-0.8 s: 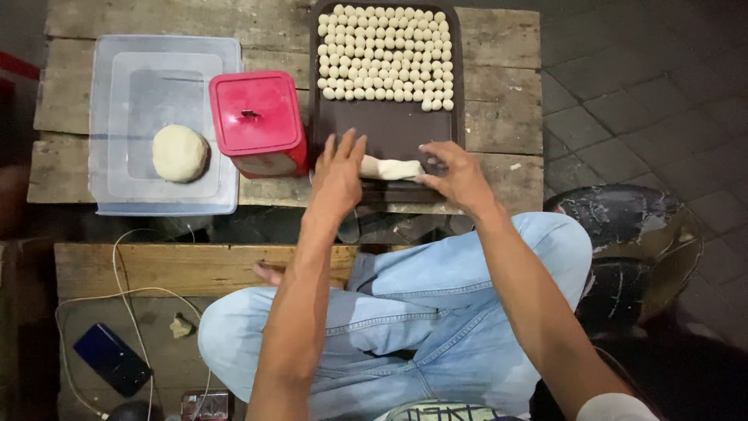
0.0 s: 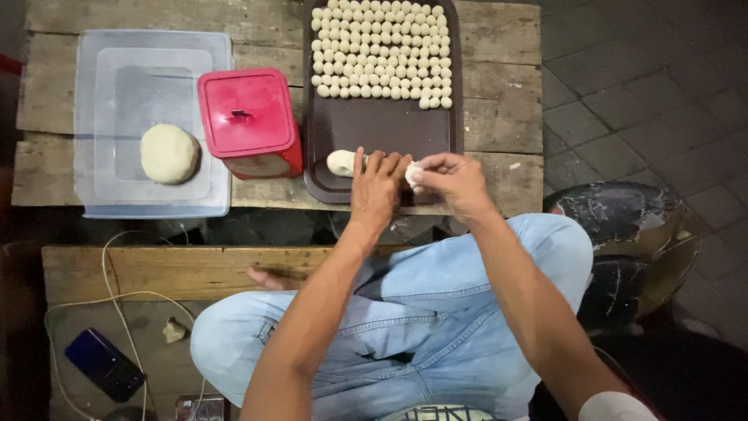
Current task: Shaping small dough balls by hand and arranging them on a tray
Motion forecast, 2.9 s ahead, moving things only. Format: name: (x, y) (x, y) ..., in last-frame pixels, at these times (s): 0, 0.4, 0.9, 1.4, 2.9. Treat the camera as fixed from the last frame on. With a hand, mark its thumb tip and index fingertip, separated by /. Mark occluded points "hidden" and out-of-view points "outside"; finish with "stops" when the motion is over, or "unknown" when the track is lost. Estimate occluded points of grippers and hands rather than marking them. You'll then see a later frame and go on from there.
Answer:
small dough piece: (414, 175) (382, 126) (259, 123) (232, 129) (366, 148)
left hand: (401, 176)/(407, 160) (380, 146)/(363, 118) (269, 123)/(247, 113) (232, 134)/(210, 125) (362, 151)/(351, 144)
right hand: (411, 181)/(416, 168) (423, 122)/(408, 96) (418, 113)/(392, 104) (400, 123)/(383, 117) (382, 153)/(382, 141)

